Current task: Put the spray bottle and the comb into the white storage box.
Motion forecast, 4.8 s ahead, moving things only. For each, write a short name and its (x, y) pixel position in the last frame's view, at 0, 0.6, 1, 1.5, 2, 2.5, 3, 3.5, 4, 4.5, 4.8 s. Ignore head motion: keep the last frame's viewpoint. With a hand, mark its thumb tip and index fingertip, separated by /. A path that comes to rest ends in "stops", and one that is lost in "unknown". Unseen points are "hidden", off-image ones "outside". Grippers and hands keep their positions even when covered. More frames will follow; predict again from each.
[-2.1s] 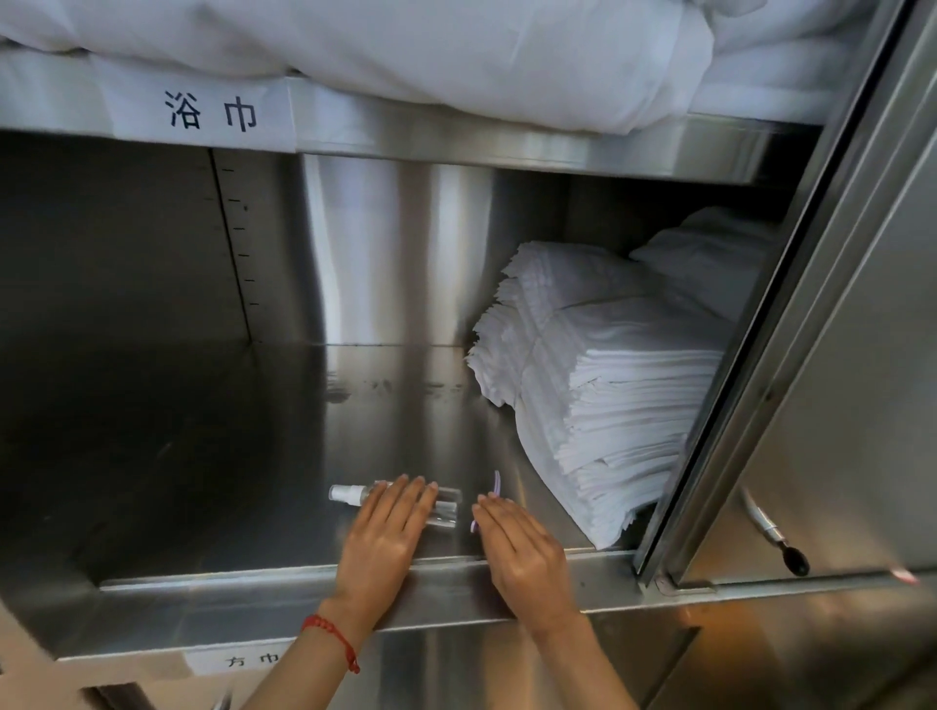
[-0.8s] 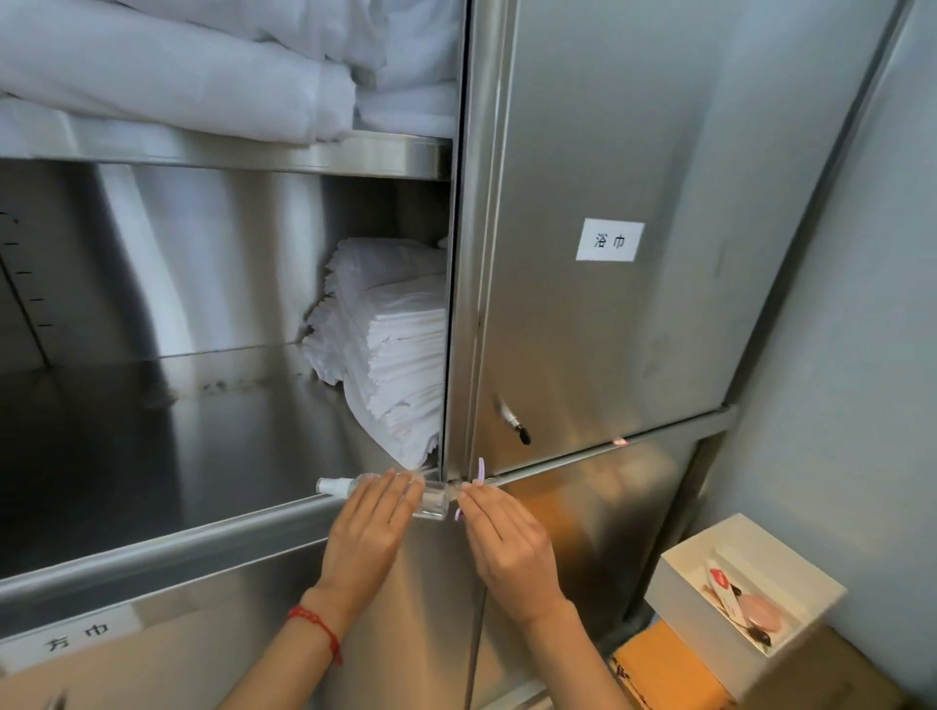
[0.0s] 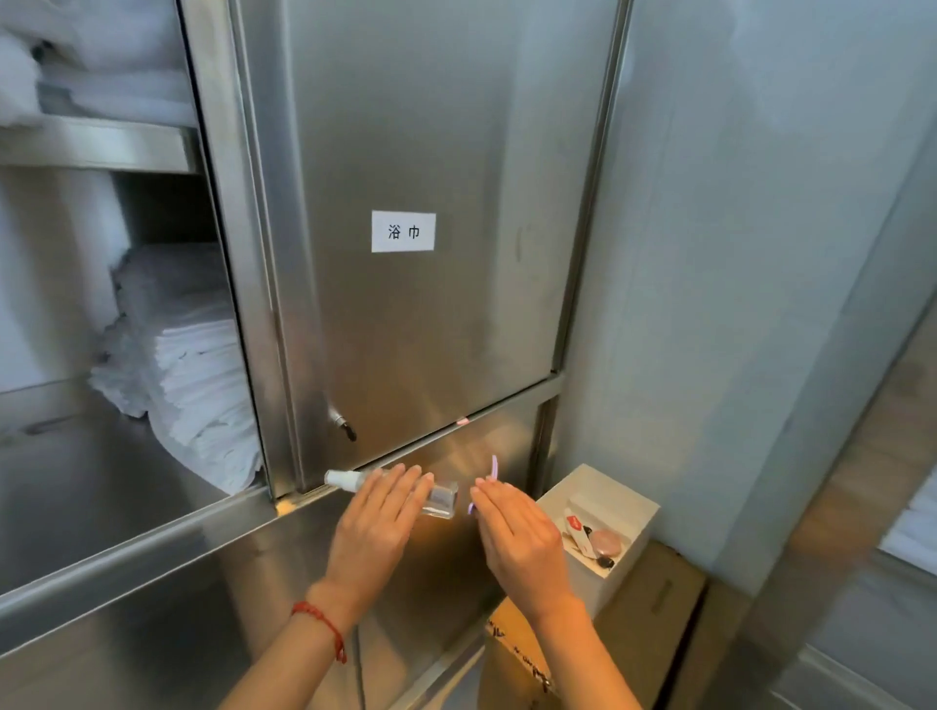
clear spray bottle: (395, 492) (500, 436) (533, 424) (567, 418) (585, 416) (592, 425) (588, 450) (588, 469) (586, 489) (585, 497) (595, 501)
purple comb: (488, 482) (578, 445) (603, 437) (630, 427) (646, 431) (647, 450) (636, 475) (626, 509) (624, 532) (621, 542) (629, 549)
left hand: (397, 504)/(422, 475) (487, 474)/(519, 433) (524, 455)/(550, 422) (565, 451)/(584, 415) (589, 452)/(605, 415) (591, 457)/(608, 422) (586, 481)/(603, 450) (588, 499)/(605, 466) (582, 519)/(599, 494) (582, 531)/(599, 506) (589, 537)/(605, 511)
right hand: (477, 504)/(472, 488) (558, 459)/(563, 440) (577, 434)/(584, 429) (612, 418)/(616, 417) (635, 421)/(634, 420) (629, 452)/(634, 432) (626, 462)/(625, 459) (616, 514)/(617, 489) (608, 538)/(611, 513) (605, 536)/(610, 524) (607, 554)/(615, 529)

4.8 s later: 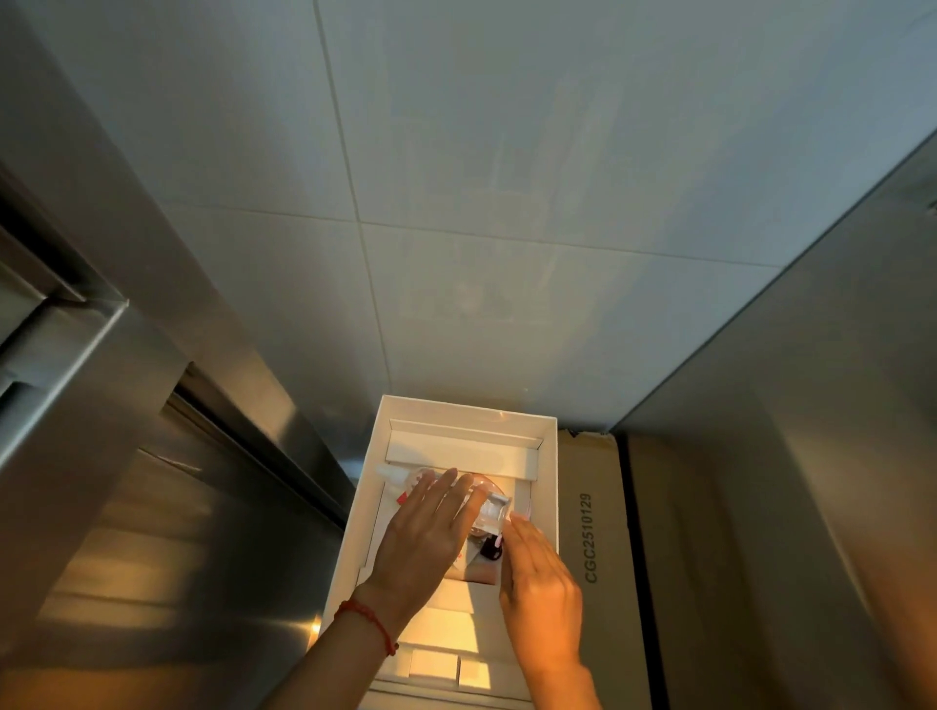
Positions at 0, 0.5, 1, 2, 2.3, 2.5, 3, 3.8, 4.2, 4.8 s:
clear spray bottle: (444, 495) (436, 508) (436, 519) (440, 515) (444, 511) (444, 511) (444, 511) (440, 519) (439, 543) (441, 578)
purple comb: (523, 511) (523, 516) (524, 523) (524, 525) (524, 525) (524, 525) (524, 525) (522, 529) (524, 544) (527, 572)
white storage box: (454, 550) (454, 550) (454, 550) (454, 550) (454, 550) (454, 550) (454, 550) (453, 523) (449, 540) (448, 573)
left hand: (461, 569)/(470, 502) (457, 571)/(463, 508) (449, 582)/(464, 529) (446, 587)/(450, 527) (454, 605)/(454, 546) (453, 630)/(451, 571) outside/(450, 669) outside/(449, 643) outside outside
right hand: (509, 588)/(506, 535) (483, 598)/(486, 540) (487, 572)/(486, 532) (478, 551)/(484, 503) (467, 586)/(474, 544) (466, 618)/(474, 573) (466, 699)/(475, 648) outside outside outside

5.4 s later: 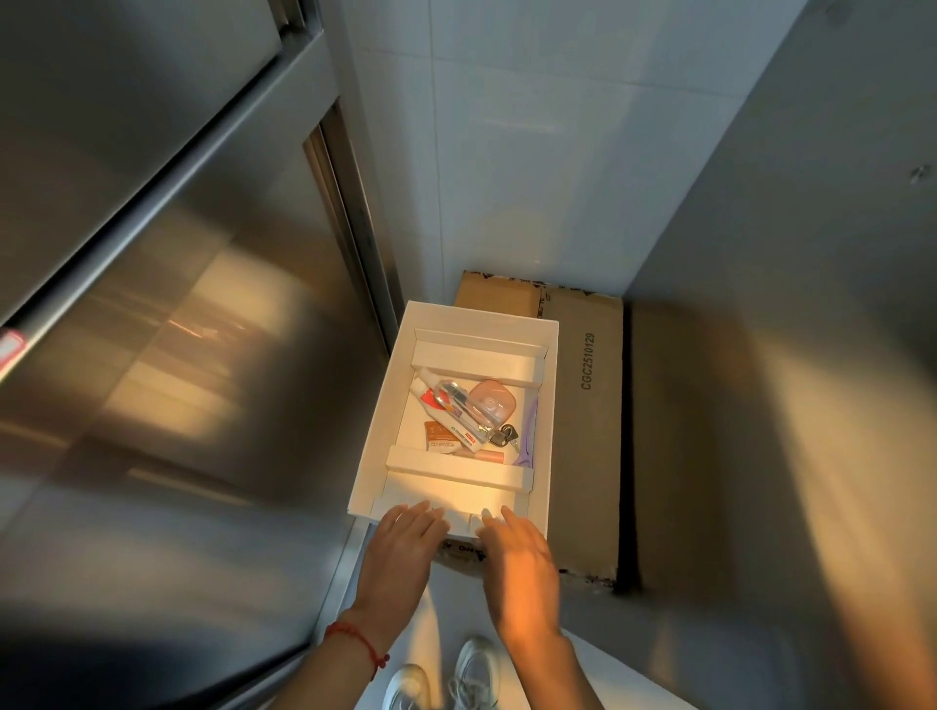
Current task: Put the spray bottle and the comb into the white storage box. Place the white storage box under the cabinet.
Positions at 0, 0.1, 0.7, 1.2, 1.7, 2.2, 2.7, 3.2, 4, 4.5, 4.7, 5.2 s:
clear spray bottle: (458, 403) (459, 402) (460, 396) (458, 402) (456, 403) (455, 402) (463, 405) (475, 392) (449, 413) (431, 497) (436, 564) outside
purple comb: (529, 435) (529, 435) (532, 429) (531, 436) (530, 436) (532, 435) (546, 439) (572, 428) (580, 410) (602, 478) (627, 526) (712, 681)
white storage box: (464, 419) (465, 418) (465, 412) (466, 420) (464, 421) (466, 419) (474, 425) (489, 427) (466, 481) (437, 634) outside outside
left hand: (432, 579)/(446, 535) (436, 584)/(447, 538) (420, 579)/(438, 529) (367, 609)/(393, 537) (340, 604)/(383, 530) (357, 588)/(383, 531) (374, 577)/(386, 540) (372, 588)/(379, 570) outside outside outside unknown
right hand: (487, 597)/(471, 553) (482, 601)/(472, 553) (485, 575)/(477, 548) (537, 566)/(507, 526) (527, 528)/(503, 531) (528, 524)/(508, 540) (531, 547)/(520, 557) (556, 620)/(549, 604) outside outside outside unknown

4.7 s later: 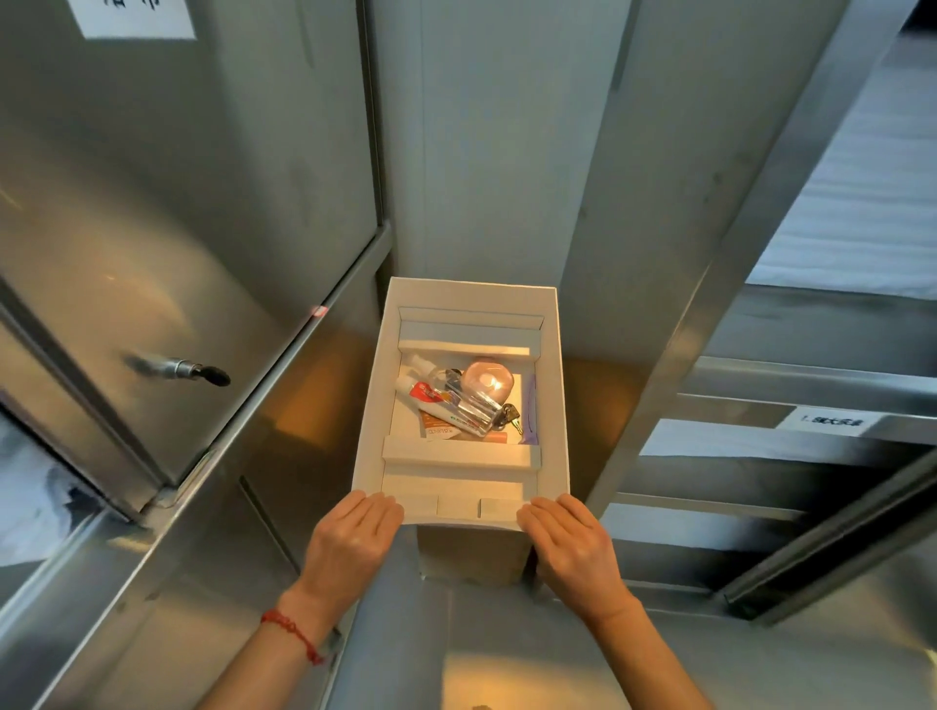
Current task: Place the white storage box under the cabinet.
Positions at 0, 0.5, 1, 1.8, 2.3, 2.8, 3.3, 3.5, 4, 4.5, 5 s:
clear spray bottle: (455, 388) (473, 423) (524, 482) (579, 640) outside outside outside hidden hidden hidden hidden
purple comb: (530, 410) (563, 452) (640, 516) (727, 701) outside outside hidden hidden hidden hidden hidden
white storage box: (466, 401) (481, 438) (534, 496) (592, 652) outside outside outside hidden hidden hidden hidden
left hand: (386, 549)/(393, 517) (402, 561)/(398, 558) (442, 701)/(432, 644) outside outside outside outside outside unknown
right hand: (513, 539)/(521, 518) (529, 609)/(541, 586) (604, 683)/(609, 671) outside outside outside unknown

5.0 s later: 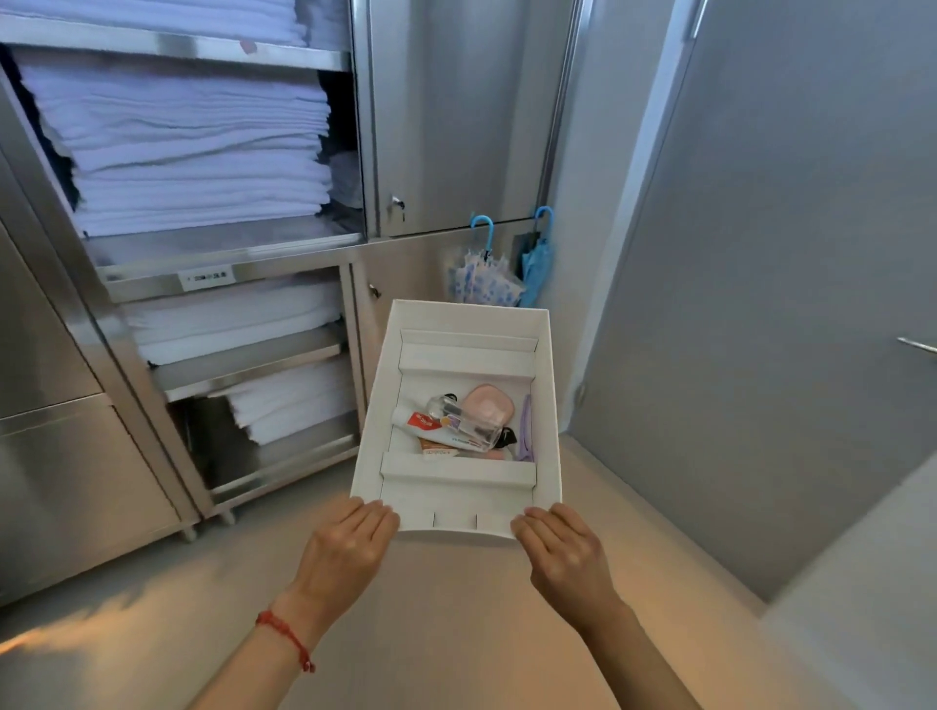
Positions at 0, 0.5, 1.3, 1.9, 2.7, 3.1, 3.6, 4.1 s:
clear spray bottle: (457, 419) (594, 409) (721, 394) (730, 338) (705, 296) (695, 285) (668, 285) (622, 284)
purple comb: (526, 427) (662, 425) (789, 414) (784, 353) (746, 304) (730, 288) (698, 285) (648, 282)
white storage box: (463, 417) (600, 408) (730, 394) (737, 339) (710, 298) (699, 286) (672, 285) (625, 283)
left hand: (387, 504)/(390, 520) (534, 466)/(524, 488) (679, 440)/(656, 457) (684, 365)/(670, 387) (679, 319)/(664, 343) (673, 312)/(669, 333) (656, 321)/(655, 334) (614, 322)/(618, 327)
right hand: (543, 515)/(522, 524) (675, 506)/(646, 518) (774, 485)/(766, 490) (778, 400)/(763, 412) (761, 334)/(739, 349) (751, 311)/(731, 330) (725, 303)/(707, 323) (672, 298)/(660, 315)

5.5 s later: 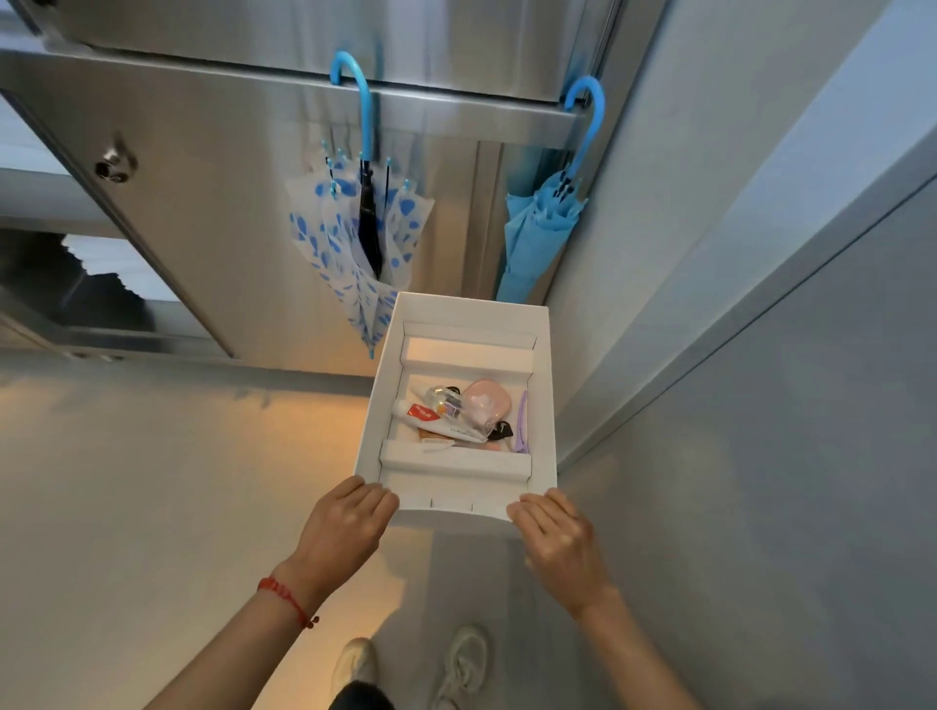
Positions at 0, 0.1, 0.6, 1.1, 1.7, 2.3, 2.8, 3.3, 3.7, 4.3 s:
clear spray bottle: (454, 407) (454, 407) (450, 408) (441, 408) (442, 424) (438, 426) (437, 437) (444, 437) (450, 432) (451, 432)
purple comb: (523, 422) (521, 420) (507, 418) (493, 421) (484, 436) (473, 438) (468, 445) (473, 445) stops
white storage box: (464, 407) (464, 407) (460, 408) (454, 415) (453, 431) (449, 432) (447, 441) (454, 441) (461, 436) (462, 436)
left hand: (358, 495)/(379, 513) (364, 492)/(384, 511) (378, 481)/(392, 497) (386, 471)/(396, 490) (395, 481)/(406, 489) (407, 469)/(411, 482) (414, 474)/(417, 486) (422, 474)/(429, 481) (431, 479)/(438, 476) (444, 471)/(443, 469)
right hand: (542, 498)/(518, 511) (543, 495)/(518, 507) (522, 481)/(505, 494) (504, 480)/(491, 491) (492, 483)/(483, 493) (481, 477)/(475, 483) (474, 478)/(472, 483) (482, 476)/(477, 478) (494, 477)/(484, 471) (480, 473)/(479, 470)

